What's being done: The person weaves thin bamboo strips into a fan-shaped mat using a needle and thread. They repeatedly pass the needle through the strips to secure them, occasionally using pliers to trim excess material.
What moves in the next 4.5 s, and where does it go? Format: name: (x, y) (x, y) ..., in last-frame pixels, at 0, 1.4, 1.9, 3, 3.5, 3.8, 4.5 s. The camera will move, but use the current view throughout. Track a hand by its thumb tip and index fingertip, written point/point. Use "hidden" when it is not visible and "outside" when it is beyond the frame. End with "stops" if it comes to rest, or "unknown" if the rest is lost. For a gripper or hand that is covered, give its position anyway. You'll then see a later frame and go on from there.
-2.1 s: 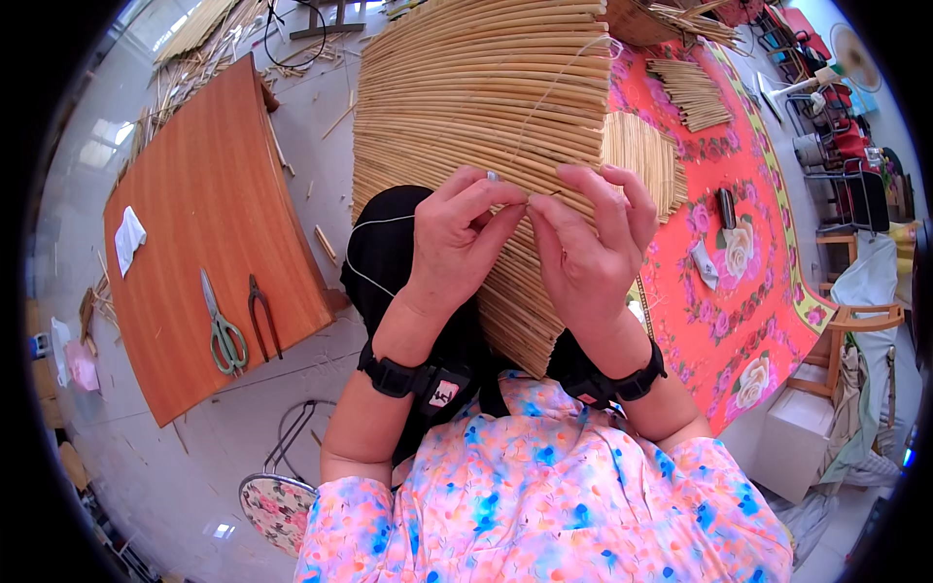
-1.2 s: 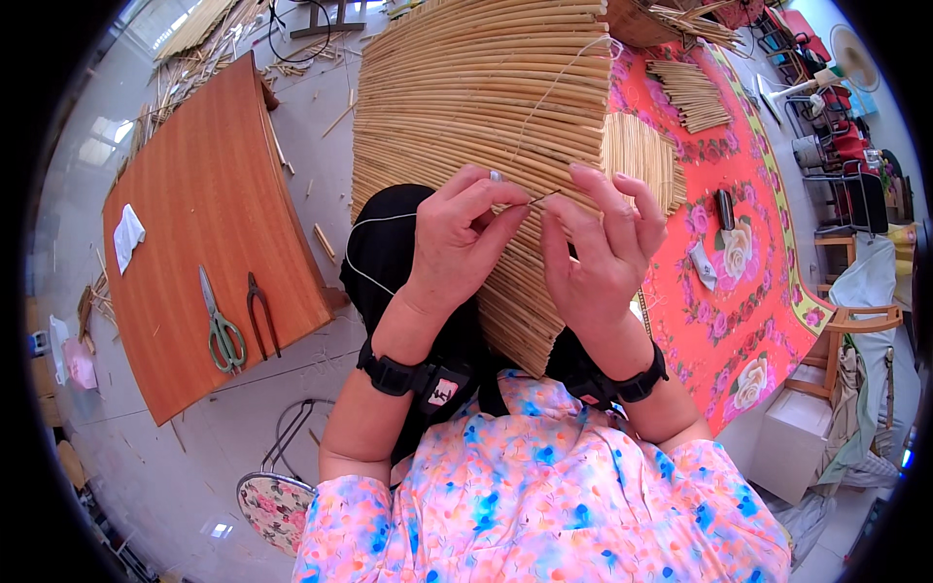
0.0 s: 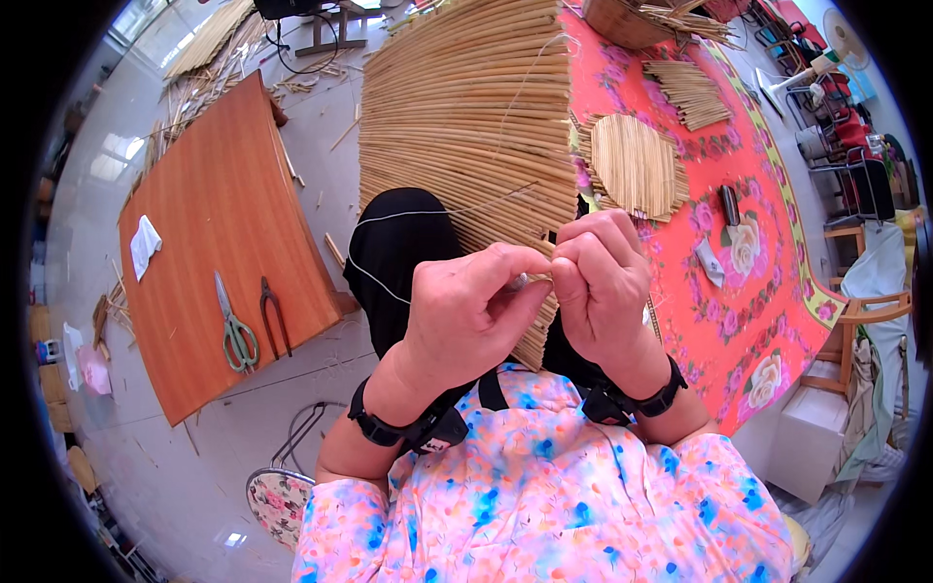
left hand: (541, 279)/(541, 265) (504, 198)/(507, 195) (508, 198)/(510, 195) stops
right hand: (543, 256)/(560, 257) (556, 228)/(568, 202) (557, 227)/(565, 204) (547, 211)/(546, 192) (538, 194)/(537, 185) stops

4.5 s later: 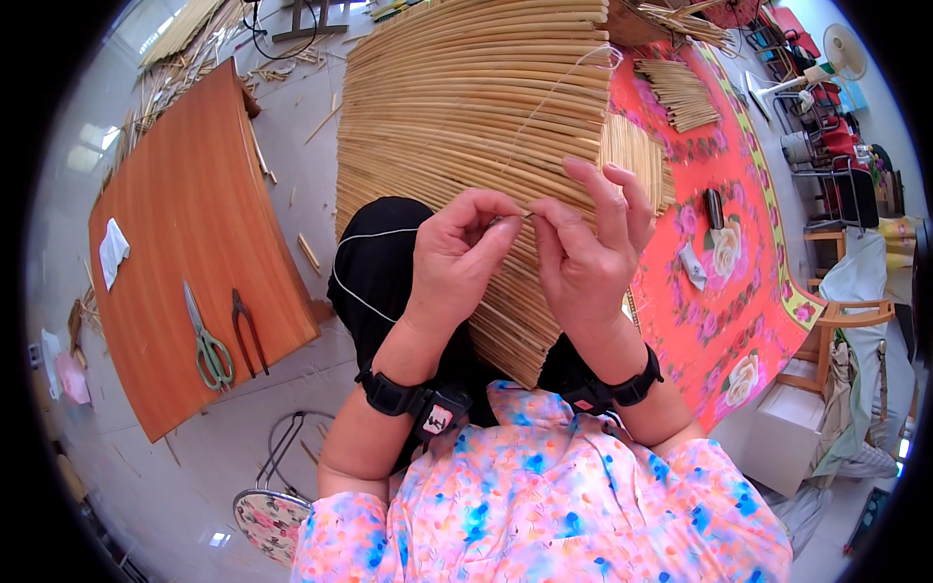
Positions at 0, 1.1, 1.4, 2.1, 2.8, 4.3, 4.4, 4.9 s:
left hand: (512, 219)/(517, 214) (509, 219)/(514, 212) (509, 224)/(512, 211) (527, 296)/(534, 284) (547, 315)/(552, 298) (510, 218)/(515, 208) stops
right hand: (540, 217)/(544, 206) (536, 218)/(542, 207) (539, 220)/(543, 207) (526, 292)/(548, 278) (544, 297)/(570, 291) (541, 216)/(541, 204) stops

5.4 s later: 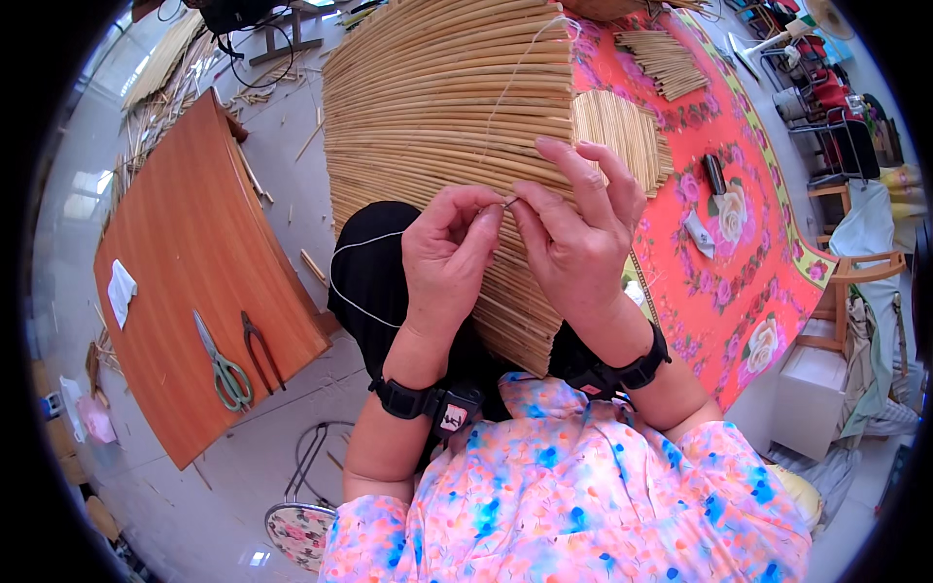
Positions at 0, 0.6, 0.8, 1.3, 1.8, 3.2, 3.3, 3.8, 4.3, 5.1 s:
left hand: (493, 211)/(498, 197) (495, 212)/(500, 197) (497, 213)/(500, 196) (491, 210)/(494, 197) (509, 249)/(513, 238) (467, 209)/(468, 206) (477, 213)/(477, 207) (486, 211)/(490, 204) (491, 207)/(494, 203) (493, 206)/(495, 202)
right hand: (522, 206)/(529, 190) (525, 204)/(523, 189) (524, 206)/(526, 191) (529, 206)/(527, 188) (506, 260)/(516, 239) (532, 207)/(530, 191) (531, 208)/(529, 192) stops

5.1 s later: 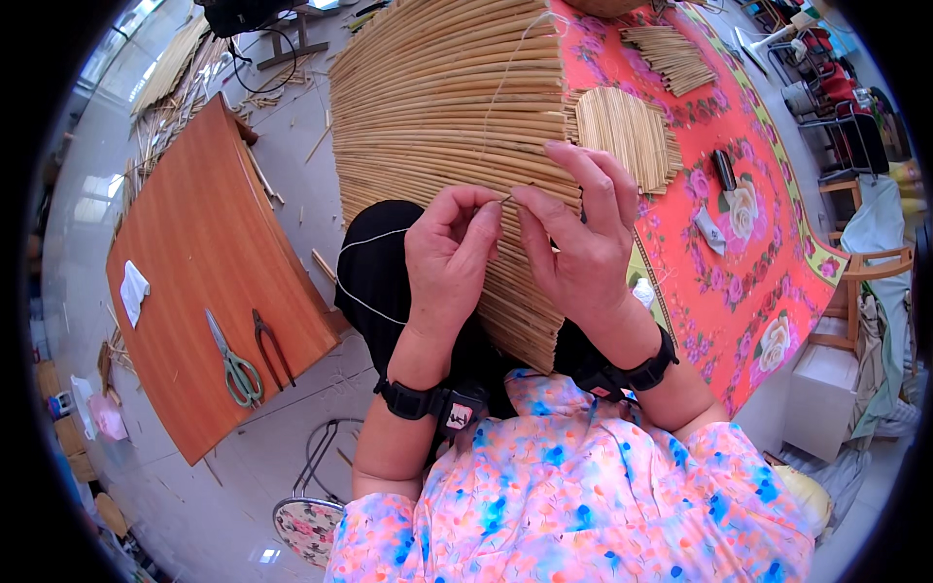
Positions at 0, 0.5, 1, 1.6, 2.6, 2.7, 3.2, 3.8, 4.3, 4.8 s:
left hand: (494, 203)/(496, 199) (491, 203)/(494, 199) (494, 206)/(497, 202) (503, 243)/(508, 236) (541, 269)/(542, 260) (529, 264)/(528, 255) (478, 208)/(479, 204) (487, 206)/(486, 198) stops

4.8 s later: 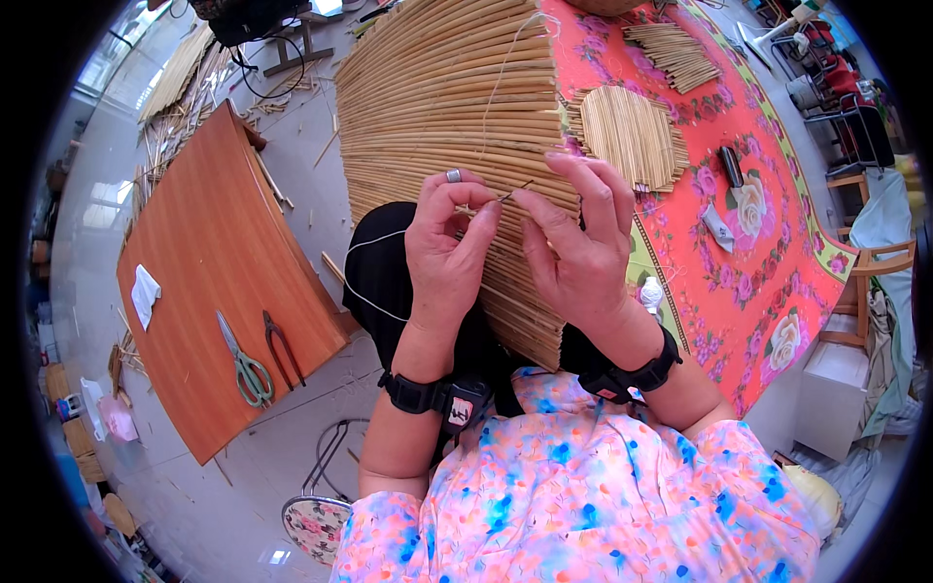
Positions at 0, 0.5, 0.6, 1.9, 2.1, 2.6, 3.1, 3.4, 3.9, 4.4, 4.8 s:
right hand: (533, 221)/(526, 191) (539, 217)/(537, 196) (534, 226)/(534, 204) (560, 250)/(579, 249) (558, 233)/(561, 216) (542, 225)/(533, 199) (541, 222)/(531, 196) (540, 221)/(532, 196) (536, 216)/(533, 192) (527, 209)/(521, 188) (524, 203)/(524, 189)

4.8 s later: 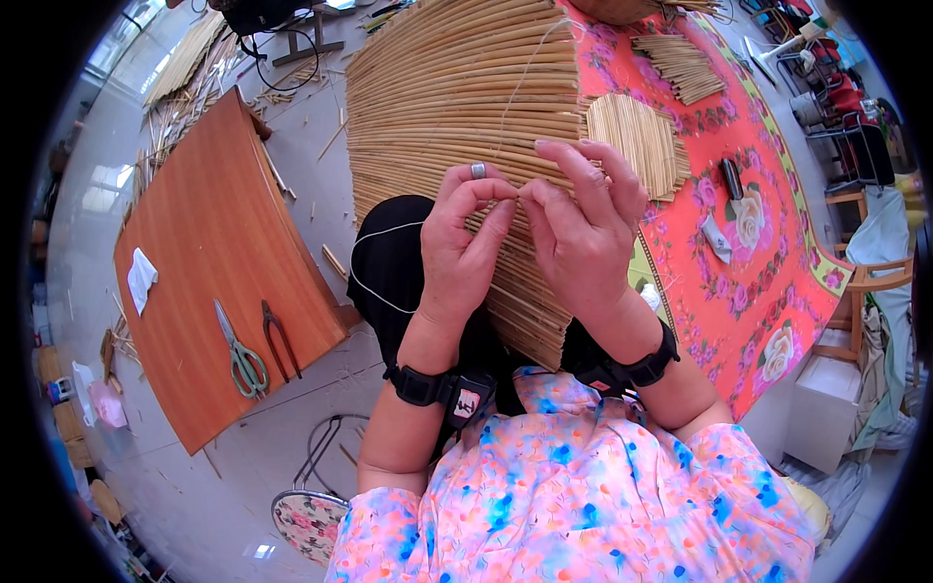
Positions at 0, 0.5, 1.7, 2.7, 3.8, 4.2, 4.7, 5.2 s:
fan-shaped bamboo strip mat: (472, 127) (472, 127) (472, 127) (472, 127) (472, 127) (472, 127) (454, 124) (384, 119)
long metal needle: (532, 188) (532, 188) (532, 188) (532, 188) (532, 188) (532, 188) (507, 196) hidden
white thread: (364, 236) (364, 237) (363, 238) (361, 238) (362, 238) (363, 241) (372, 242) (442, 291)
left hand: (511, 206)/(510, 192) (509, 208)/(513, 192) (522, 212)/(517, 187) (513, 207)/(517, 191) (511, 206)/(518, 190) (467, 188)/(468, 173) (497, 208)/(491, 199) (424, 236)/(422, 234)
right hand: (536, 202)/(537, 188) (536, 206)/(541, 192) (542, 203)/(544, 192) (542, 203)/(542, 192) (551, 215)/(550, 207) (596, 297)/(608, 284) (521, 237)/(540, 195) (469, 251)/(488, 212)

